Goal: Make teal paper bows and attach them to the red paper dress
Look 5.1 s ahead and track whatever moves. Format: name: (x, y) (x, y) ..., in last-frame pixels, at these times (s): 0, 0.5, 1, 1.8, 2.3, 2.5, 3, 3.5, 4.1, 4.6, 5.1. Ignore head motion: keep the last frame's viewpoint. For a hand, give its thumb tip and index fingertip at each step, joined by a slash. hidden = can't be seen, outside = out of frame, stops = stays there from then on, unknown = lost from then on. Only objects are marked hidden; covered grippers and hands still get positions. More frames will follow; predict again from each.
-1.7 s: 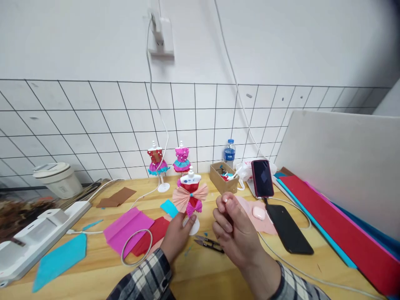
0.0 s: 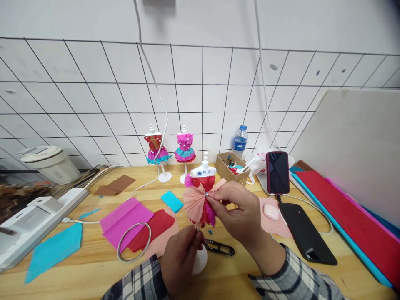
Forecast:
mini mannequin in red paper dress with peach bow: (203, 198) (194, 192) (182, 190) (184, 191) (186, 191) (186, 191) (185, 190) (186, 190) (185, 189) (184, 187) (188, 184)
small pearl bead: hidden hidden hidden hidden hidden hidden hidden hidden hidden (258, 195) (277, 202)
left hand: (201, 233)/(203, 245) (198, 223)/(200, 237) (188, 215)/(193, 220) (189, 213)/(194, 220) (189, 214)/(194, 220) (189, 214)/(194, 220) (190, 214)/(194, 219) (190, 213)/(194, 220) (189, 213)/(194, 218) (191, 214)/(195, 214) (192, 216)/(196, 214)
right hand: (212, 198)/(210, 203) (203, 215)/(196, 210) (257, 190)/(253, 189) (258, 198)/(252, 197) (256, 202)/(255, 203) (256, 199)/(253, 200) (254, 206)/(251, 205) (254, 205)/(252, 206) (251, 197)/(248, 197) (255, 198)/(258, 189) (281, 204)/(273, 201)

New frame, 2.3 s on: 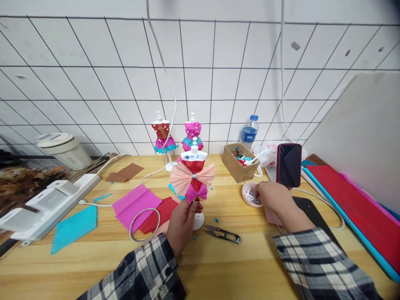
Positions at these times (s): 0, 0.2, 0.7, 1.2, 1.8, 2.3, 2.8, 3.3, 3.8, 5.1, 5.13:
mini mannequin in red paper dress with peach bow: (194, 179) (194, 179) (194, 178) (195, 178) (193, 177) (192, 175) (196, 173) (202, 176) (209, 182) (214, 188) (214, 188)
small pearl bead: hidden hidden hidden hidden hidden (272, 185) (297, 192) (283, 201) (222, 197) (217, 204) (217, 204)
left hand: (197, 202)/(201, 208) (197, 202)/(201, 208) (197, 202)/(201, 207) (197, 201)/(201, 208) (197, 201)/(201, 206) (198, 202)/(202, 203) (199, 204)/(203, 202) (204, 208)/(207, 207) (210, 218)/(214, 215) (211, 222)/(217, 219) (211, 222)/(217, 219)
right hand: (264, 194)/(262, 195) (264, 191)/(260, 192) (261, 198)/(258, 197) (261, 197)/(259, 198) (259, 189)/(255, 189) (269, 188)/(272, 180) (302, 195)/(292, 192) (255, 192)/(253, 190) (232, 203)/(224, 199) (222, 206)/(222, 205) (222, 206)/(222, 205)

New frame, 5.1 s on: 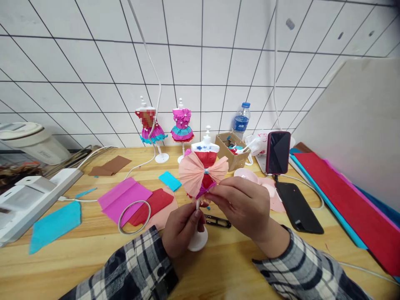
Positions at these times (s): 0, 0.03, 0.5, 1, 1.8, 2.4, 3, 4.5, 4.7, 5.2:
mini mannequin in red paper dress with peach bow: (204, 178) (204, 178) (204, 176) (201, 174) (177, 173) (187, 173) (190, 171) (191, 178) stops
thin white tape roll: (134, 217) (134, 217) (134, 217) (134, 217) (134, 217) (134, 217) (134, 217) (137, 214) (135, 206) (139, 207)
black thread snips: (216, 221) (216, 221) (216, 221) (216, 221) (216, 221) (216, 221) (216, 221) (210, 223) (210, 223) (207, 230)
left hand: (201, 210)/(208, 207) (201, 210)/(208, 207) (201, 209)/(206, 214) (199, 208)/(205, 205) (188, 190)/(192, 191) (190, 191)/(194, 191) (191, 192)/(194, 190) (133, 229)/(134, 230) (131, 220)/(131, 220) (135, 224)/(135, 217)
right hand: (211, 194)/(211, 193) (211, 195)/(211, 193) (211, 196)/(212, 193) (213, 193)/(213, 191) (249, 176)/(244, 173) (252, 179)/(251, 180) (254, 176)/(252, 177) (213, 221)/(212, 220) (214, 221)/(212, 219) (208, 227)/(204, 222)

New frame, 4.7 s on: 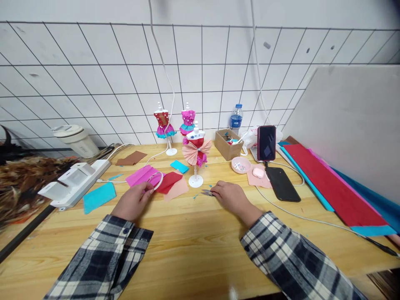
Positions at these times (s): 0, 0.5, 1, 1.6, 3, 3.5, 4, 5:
thin white tape roll: (155, 182) (160, 179) (185, 194) (188, 196) (188, 198) (187, 199) stops
left hand: (154, 189)/(153, 191) (159, 188)/(158, 185) (187, 209)/(188, 208) (189, 211)/(193, 206) (189, 213)/(192, 212) (190, 213)/(193, 207) (189, 213)/(192, 209) (188, 213)/(191, 209)
right hand: (214, 192)/(213, 193) (209, 192)/(206, 191) (194, 208)/(193, 194) (194, 208)/(195, 201) (195, 209)/(195, 200) (194, 210)/(199, 195) (195, 208)/(197, 199) (197, 209)/(198, 204)

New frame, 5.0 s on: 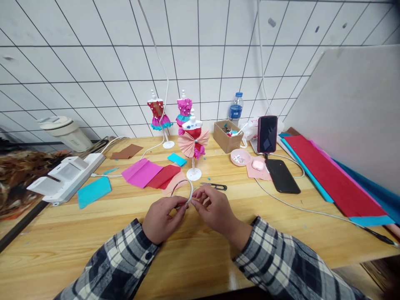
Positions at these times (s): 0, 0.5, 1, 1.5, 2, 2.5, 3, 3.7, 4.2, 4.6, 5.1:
thin white tape roll: (182, 195) (181, 198) (160, 176) (161, 181) stops
small strip of white tape: hidden hidden (193, 192) (193, 201) (191, 196) (193, 200) (191, 201) (189, 202) (188, 201) (190, 200) hidden
left hand: (185, 206)/(187, 203) (184, 205)/(184, 207) (163, 185)/(164, 183) (195, 205)/(193, 212) (188, 202)/(198, 198) (191, 211)/(200, 203) (191, 205)/(196, 207) (190, 206)/(199, 209) (190, 204)/(195, 211) (190, 205)/(196, 212) (192, 212)/(202, 213)
right hand: (194, 203)/(195, 197) (190, 206)/(189, 208) (194, 199)/(194, 202) (195, 203)/(193, 205) (198, 198)/(194, 198) (197, 202)/(196, 203) (194, 203)/(190, 204) (193, 206)/(189, 206) (193, 204)/(189, 204) (193, 203)/(190, 204) (206, 186)/(211, 186)

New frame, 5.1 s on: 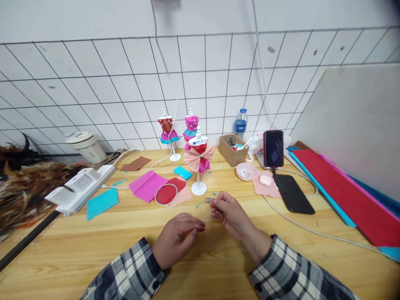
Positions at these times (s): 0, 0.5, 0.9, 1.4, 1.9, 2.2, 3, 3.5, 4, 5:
left hand: (197, 229)/(208, 231) (199, 226)/(208, 230) (200, 222)/(208, 225) (201, 222)/(210, 225) (197, 218)/(207, 217) (198, 219)/(206, 219) (213, 198)/(216, 200) (215, 197)/(215, 200) (217, 193)/(216, 196) (211, 203)/(213, 203)
right hand: (212, 201)/(217, 202) (246, 136)/(242, 132) (247, 138)/(243, 134) (243, 139)/(238, 138) (204, 211)/(201, 209) (200, 216)/(200, 217) (221, 195)/(219, 196) (221, 192)/(219, 194) (223, 190)/(223, 192) (215, 202)/(214, 202)

